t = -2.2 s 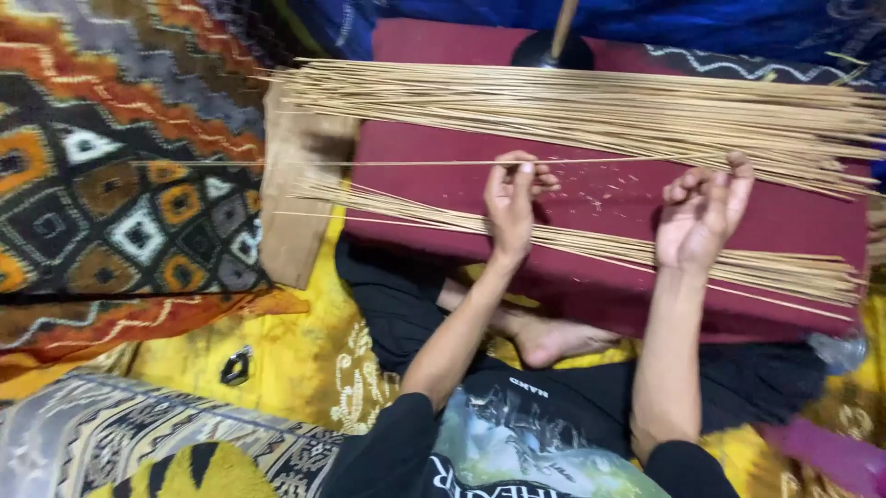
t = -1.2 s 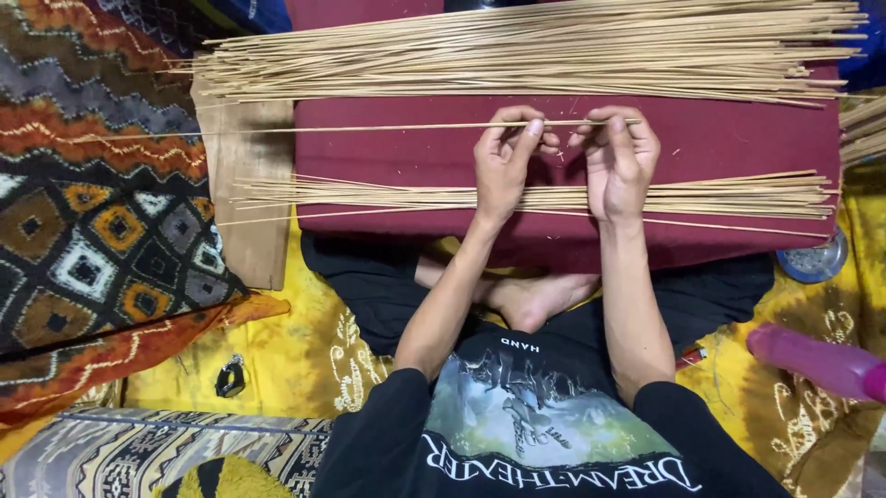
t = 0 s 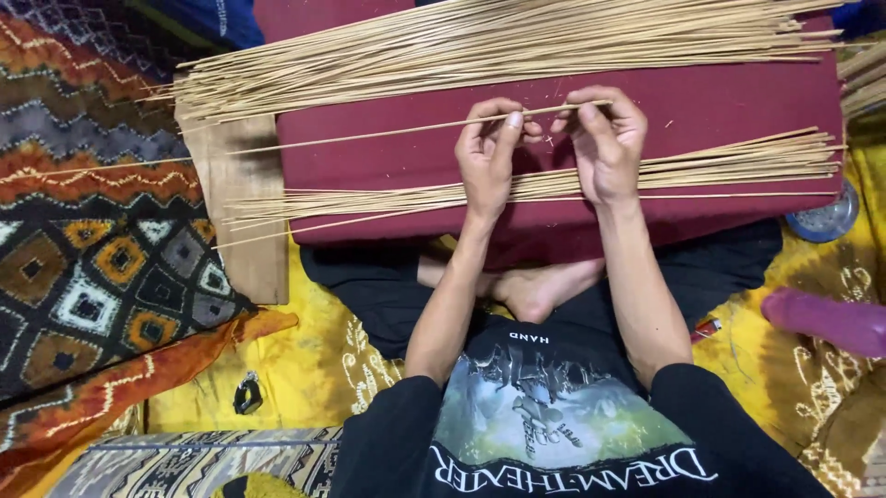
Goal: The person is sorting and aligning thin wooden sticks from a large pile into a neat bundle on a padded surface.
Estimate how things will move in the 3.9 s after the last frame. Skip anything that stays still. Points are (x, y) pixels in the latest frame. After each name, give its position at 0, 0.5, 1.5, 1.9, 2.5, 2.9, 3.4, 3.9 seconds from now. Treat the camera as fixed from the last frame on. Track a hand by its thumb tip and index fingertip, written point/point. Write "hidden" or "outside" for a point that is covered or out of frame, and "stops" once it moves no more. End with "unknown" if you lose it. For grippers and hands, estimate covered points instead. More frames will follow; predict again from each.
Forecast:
thin wooden stick: (313, 142) (317, 140) (335, 105) (350, 130) (350, 135) (381, 124) (370, 106) (460, 119)
left hand: (517, 121)/(516, 106) (517, 122)/(514, 104) (514, 117)/(505, 94) (513, 118)/(510, 101) (514, 118)/(512, 103) (514, 115)/(513, 100) (477, 103)/(479, 94) (505, 122)/(503, 107)
right hand: (583, 111)/(579, 98) (590, 109)/(587, 97) (602, 111)/(599, 101) (602, 108)/(600, 91) (608, 103)/(609, 90) (615, 95)/(615, 88) (619, 95)/(612, 90) (595, 110)/(594, 100)

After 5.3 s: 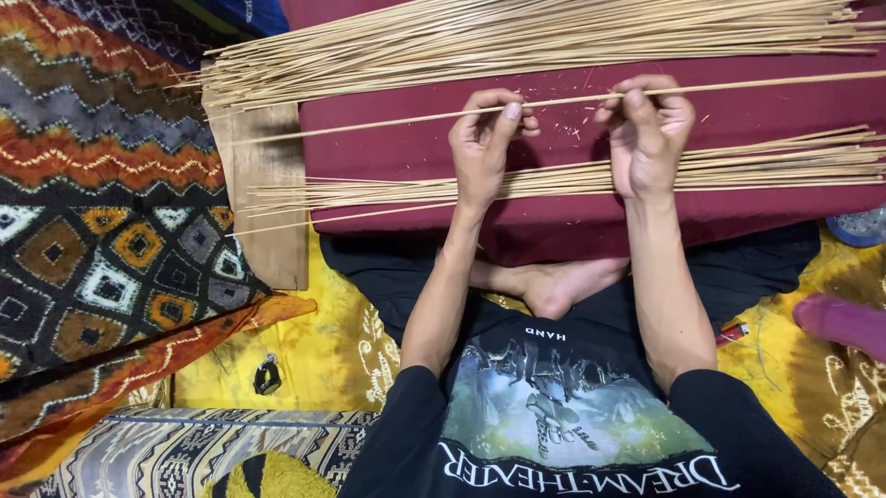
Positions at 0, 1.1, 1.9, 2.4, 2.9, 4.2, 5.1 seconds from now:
thin wooden stick: (568, 101) (657, 85) (698, 85) (724, 78) (699, 84) (569, 86) (564, 91)
left hand: (517, 111)/(516, 98) (488, 100)/(490, 87) (455, 102)/(471, 92) (482, 101)/(495, 91) (438, 107)/(459, 100) (466, 96)/(476, 86) (480, 97)/(487, 85)
right hand: (628, 98)/(631, 86) (654, 84)/(651, 79) (662, 80)/(654, 81) (656, 81)/(653, 75) (648, 86)/(643, 82) (667, 77)/(656, 75) (638, 85)/(627, 82)

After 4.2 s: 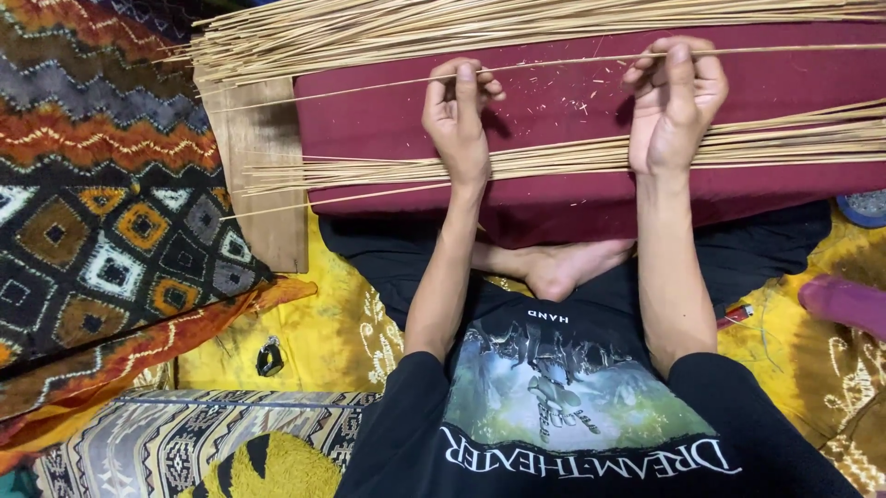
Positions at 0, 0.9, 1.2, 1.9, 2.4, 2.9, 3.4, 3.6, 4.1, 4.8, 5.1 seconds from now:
thin wooden stick: (574, 61) (570, 66) (562, 75) (537, 76) (504, 71) (440, 85) (403, 85) (380, 89) (386, 87) (374, 89) (370, 97)
left hand: (466, 73)/(477, 63) (481, 74)/(489, 62) (518, 84)/(524, 68) (512, 84)/(518, 66) (485, 78)/(489, 63) (506, 83)/(506, 67) (494, 68)/(497, 61) (513, 69)/(514, 61) (508, 64)/(508, 59) (520, 76)/(520, 65) (530, 93)/(529, 77)
right hand: (679, 50)/(667, 48) (647, 59)/(636, 56) (617, 74)/(611, 63) (634, 67)/(628, 56) (670, 56)/(664, 47) (650, 60)/(651, 48) (687, 42)/(668, 37) (633, 50)/(623, 46) (665, 41)/(648, 34) (620, 62)/(609, 55) (606, 79)/(604, 67)

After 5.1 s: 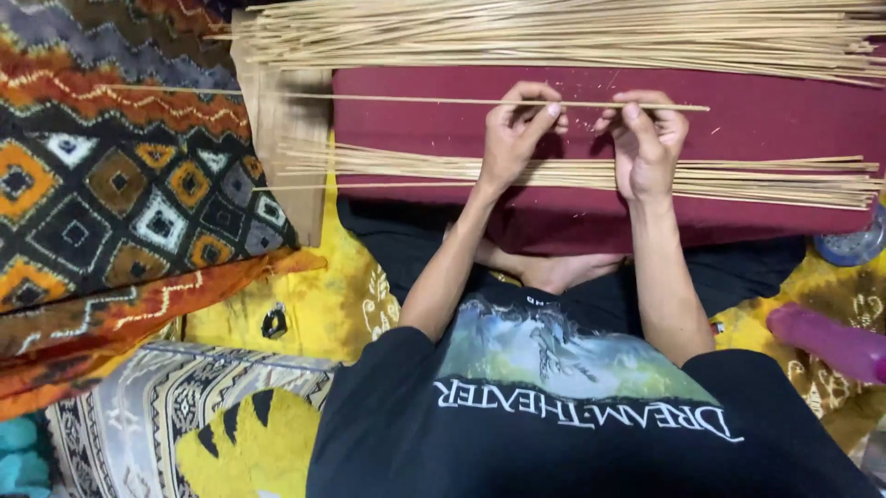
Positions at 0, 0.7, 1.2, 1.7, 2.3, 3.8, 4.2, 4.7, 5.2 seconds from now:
thin wooden stick: (408, 100) (480, 94) (637, 166) hidden hidden hidden hidden hidden hidden
small bundle of thin wooden sticks: (570, 173) (570, 173) (570, 173) (570, 173) (603, 209) (606, 173) stops
thin wooden stick: hidden hidden hidden hidden hidden hidden (520, 65) (461, 72) (446, 72)
left hand: (556, 116)/(557, 101) (547, 102)/(547, 91) (407, 124)/(407, 114) (343, 155)/(350, 167) (500, 188)/(510, 172) (575, 122)/(581, 107) (593, 69)/(600, 66) (554, 70)/(555, 63) (588, 72)/(591, 61)
right hand: (627, 112)/(626, 102) (682, 110)/(686, 100) outside outside (731, 206)/(726, 191) (746, 55)/(753, 55) (651, 76)/(644, 74) (726, 75)/(737, 62) (699, 80)/(701, 64)

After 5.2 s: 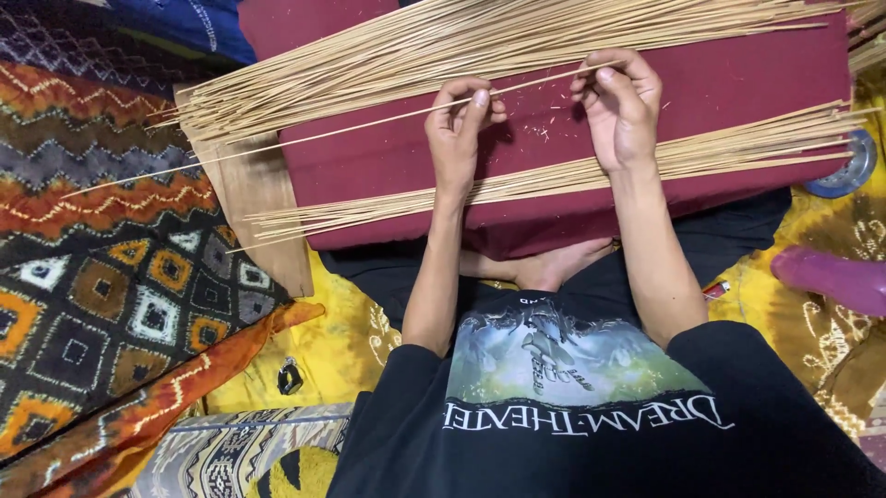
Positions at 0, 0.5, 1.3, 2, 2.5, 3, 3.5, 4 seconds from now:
thin wooden stick: (343, 130) (360, 135) (334, 132) (349, 129) (378, 113) (408, 110) (458, 97) (494, 86)
right hand: (601, 74)/(596, 59) (591, 78)/(590, 63) (592, 74)/(582, 64) (616, 59)/(605, 50) (608, 60)/(606, 47) (586, 72)/(585, 58) (598, 66)/(598, 52) (620, 52)/(616, 47)

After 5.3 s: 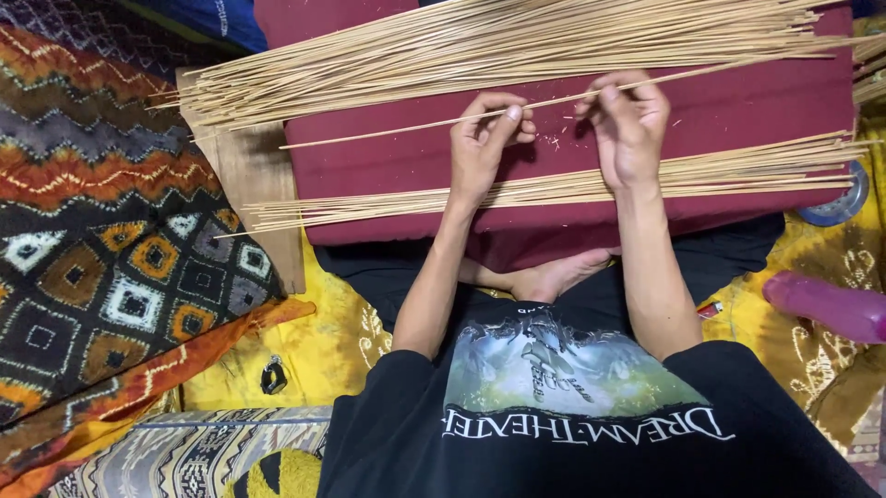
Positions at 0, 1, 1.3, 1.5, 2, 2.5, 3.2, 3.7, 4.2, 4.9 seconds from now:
thin wooden stick: (616, 89) (637, 88) (699, 77) (709, 78) (744, 79) (696, 86) (568, 94) (568, 97) (464, 99) (445, 105)
left hand: (517, 114)/(522, 103) (495, 104)/(498, 93) (494, 102)/(499, 93) (519, 112)/(524, 100) (416, 109)/(436, 96) (506, 107)/(505, 92) (485, 104)/(484, 91) (501, 106)/(498, 92) (466, 104)/(464, 91) (463, 105)/(460, 93)
right hand: (603, 94)/(604, 81) (596, 98)/(593, 85) (626, 81)/(620, 75) (594, 96)/(595, 86) (636, 80)/(633, 74) (592, 96)/(592, 85) (599, 98)/(603, 86) (601, 103)/(604, 91) (641, 80)/(640, 71) (658, 73)/(658, 65)

